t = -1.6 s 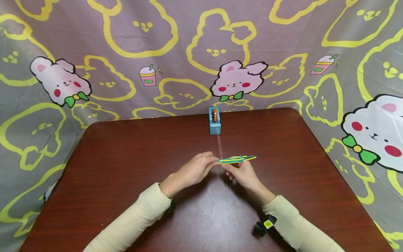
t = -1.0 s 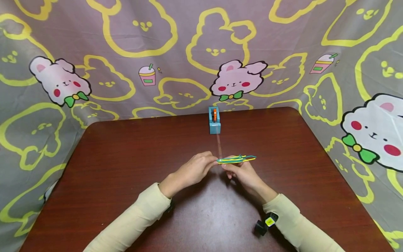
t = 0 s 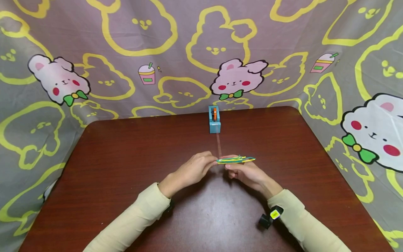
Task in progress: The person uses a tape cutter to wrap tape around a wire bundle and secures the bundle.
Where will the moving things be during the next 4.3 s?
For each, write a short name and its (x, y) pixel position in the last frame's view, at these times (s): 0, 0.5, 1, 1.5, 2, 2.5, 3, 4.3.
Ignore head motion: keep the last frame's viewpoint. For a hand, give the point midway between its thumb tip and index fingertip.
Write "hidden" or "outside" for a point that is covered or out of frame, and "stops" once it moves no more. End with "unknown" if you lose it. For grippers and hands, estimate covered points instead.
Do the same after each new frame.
right hand: (224, 163) (230, 150) (225, 163) (226, 164) (225, 164) (225, 164) (225, 164) (222, 161)

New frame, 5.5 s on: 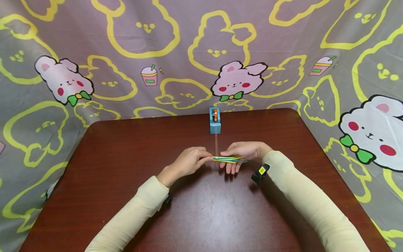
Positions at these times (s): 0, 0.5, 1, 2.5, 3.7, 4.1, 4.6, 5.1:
right hand: (221, 162) (223, 162) (223, 162) (222, 159) (222, 147) (221, 145) (223, 156) (225, 154)

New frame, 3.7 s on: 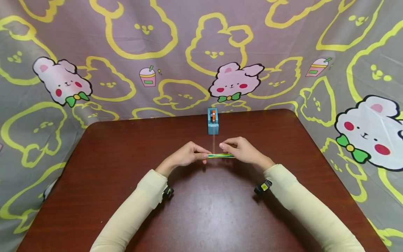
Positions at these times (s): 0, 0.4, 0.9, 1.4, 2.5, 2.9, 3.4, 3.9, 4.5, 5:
yellow, green and blue wire bundle: (215, 155) (217, 155) (216, 154) (216, 152) (213, 149) (213, 150) (213, 149) (214, 149) (215, 147) (215, 146)
left hand: (210, 156) (211, 155) (212, 155) (213, 154) (207, 144) (209, 144) (210, 148) stops
right hand: (220, 148) (219, 145) (221, 156) (223, 154) (222, 152) (222, 152) (221, 151) (221, 151) (221, 143) (224, 132)

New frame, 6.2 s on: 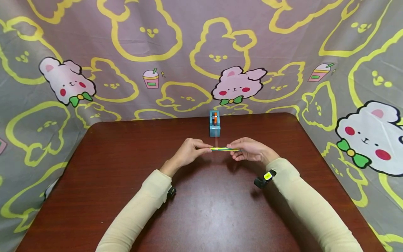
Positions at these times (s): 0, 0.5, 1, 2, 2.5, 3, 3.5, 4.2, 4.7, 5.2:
left hand: (212, 150) (211, 149) (207, 142) (212, 148) (212, 148) (211, 146) (211, 146) (213, 146) (210, 138) (211, 139)
right hand: (228, 149) (226, 149) (227, 148) (227, 148) (227, 145) (229, 135) (226, 143) stops

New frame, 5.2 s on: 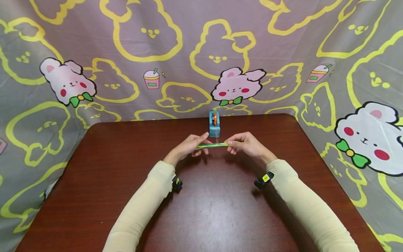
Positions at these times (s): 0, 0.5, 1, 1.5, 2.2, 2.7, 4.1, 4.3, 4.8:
right hand: (226, 144) (227, 145) (227, 141) (226, 132) (225, 141) (225, 143) (224, 142) (224, 142) (224, 134)

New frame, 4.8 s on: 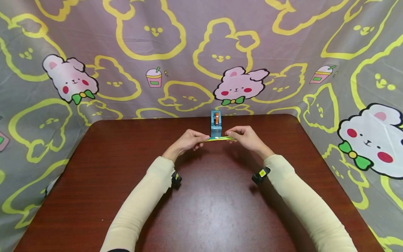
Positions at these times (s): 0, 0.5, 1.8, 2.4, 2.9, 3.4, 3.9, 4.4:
left hand: (209, 139) (208, 137) (209, 139) (204, 130) (207, 133) stops
right hand: (226, 134) (230, 128) (226, 137) (227, 135) (227, 135) (227, 135) (228, 126) (232, 126)

